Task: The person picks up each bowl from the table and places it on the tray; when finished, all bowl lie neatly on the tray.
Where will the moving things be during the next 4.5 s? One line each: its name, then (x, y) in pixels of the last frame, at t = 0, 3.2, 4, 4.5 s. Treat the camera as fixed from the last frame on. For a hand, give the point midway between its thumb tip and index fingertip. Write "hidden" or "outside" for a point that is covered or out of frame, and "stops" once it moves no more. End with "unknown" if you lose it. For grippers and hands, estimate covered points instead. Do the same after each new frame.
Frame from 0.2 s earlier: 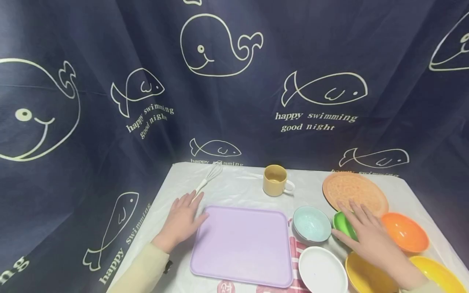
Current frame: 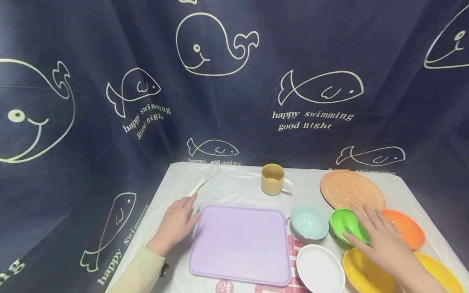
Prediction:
yellow bowl: (439, 273) (407, 247) (320, 214) (276, 207)
left hand: (202, 204) (200, 226) stops
right hand: (354, 220) (401, 242) (325, 215) (281, 208)

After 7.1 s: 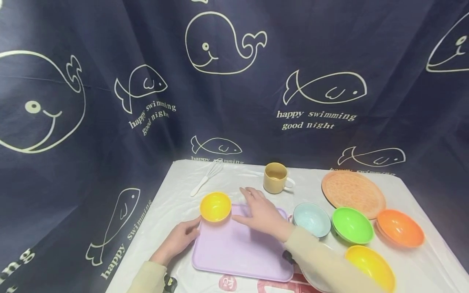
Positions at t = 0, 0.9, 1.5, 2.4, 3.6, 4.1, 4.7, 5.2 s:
orange bowl: (400, 229) (400, 229) (400, 227) (397, 226) (370, 209) (320, 205) (266, 216) (232, 236)
right hand: (241, 202) (373, 205) (414, 224) (409, 226) (377, 211) (324, 205) (270, 217) (236, 238)

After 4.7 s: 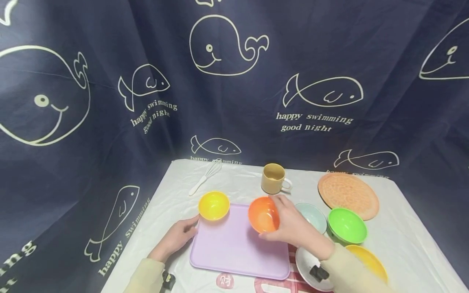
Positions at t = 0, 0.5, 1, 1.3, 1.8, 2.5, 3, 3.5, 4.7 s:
orange bowl: (265, 215) (231, 234) (214, 244) (209, 245) (202, 248) stops
right hand: (268, 216) (235, 236) (217, 244) (211, 244) (204, 246) (207, 245) (244, 237) (302, 232) (361, 267)

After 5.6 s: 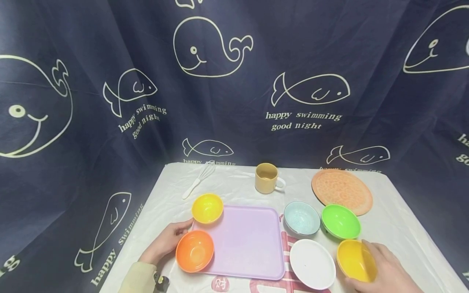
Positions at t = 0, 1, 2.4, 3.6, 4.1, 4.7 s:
yellow bowl: (357, 260) (297, 219) (236, 209) stops
right hand: (360, 261) (300, 220) (238, 210) (299, 207) (342, 217) (347, 221)

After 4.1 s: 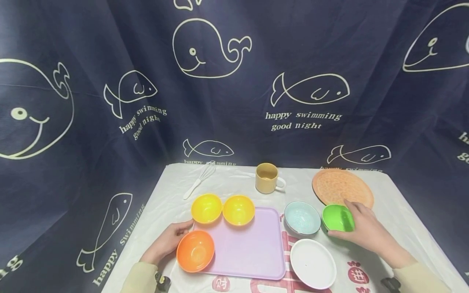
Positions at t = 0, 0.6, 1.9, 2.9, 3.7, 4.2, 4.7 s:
green bowl: (339, 220) (340, 220) (341, 216) (264, 231) (232, 252) stops
right hand: (343, 217) (348, 221) (347, 217) (270, 231) (237, 252) (234, 254) (248, 249)

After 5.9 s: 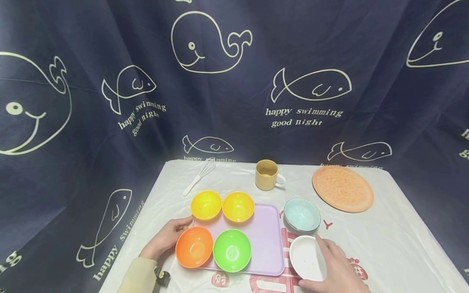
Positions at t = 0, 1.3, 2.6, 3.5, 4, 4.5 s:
white bowl: (309, 259) (280, 250) (267, 257) stops
right hand: (313, 260) (284, 250) (269, 259) (310, 228) (305, 217) (302, 217)

